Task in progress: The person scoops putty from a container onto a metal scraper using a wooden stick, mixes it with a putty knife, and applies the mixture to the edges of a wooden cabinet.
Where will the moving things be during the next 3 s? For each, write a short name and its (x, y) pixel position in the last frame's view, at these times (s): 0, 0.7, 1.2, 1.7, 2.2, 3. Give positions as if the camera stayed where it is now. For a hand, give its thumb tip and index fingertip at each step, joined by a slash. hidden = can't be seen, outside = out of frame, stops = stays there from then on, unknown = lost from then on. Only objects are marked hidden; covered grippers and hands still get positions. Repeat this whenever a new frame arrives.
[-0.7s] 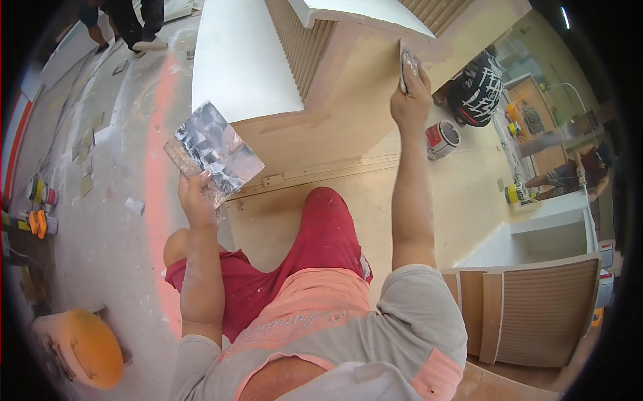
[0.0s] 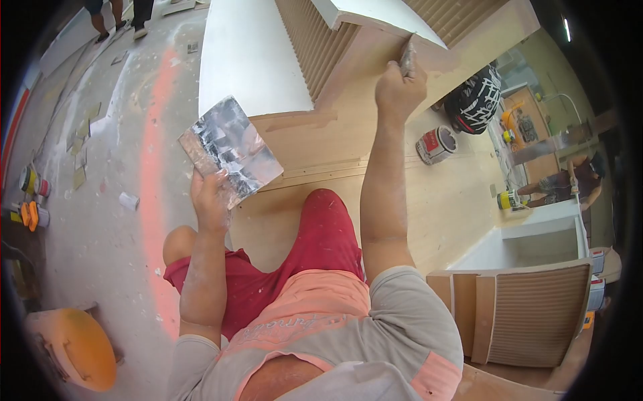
wide metal scraper with putty: (231, 150) (223, 152) (201, 147) (211, 147) (209, 148) (239, 153)
small putty knife: (409, 57) (325, 150) (436, 98) (440, 75) (401, 51) (294, 154)
left hand: (218, 172)/(216, 149) (217, 172)/(211, 145) (190, 170)/(180, 145) (198, 173)/(191, 144) (199, 174)/(195, 148) (221, 176)/(224, 151)
right hand: (398, 66)/(410, 48) (330, 167)/(310, 144) (435, 100)/(441, 89) (437, 73)/(439, 68) (387, 61)/(392, 48) (306, 164)/(287, 151)

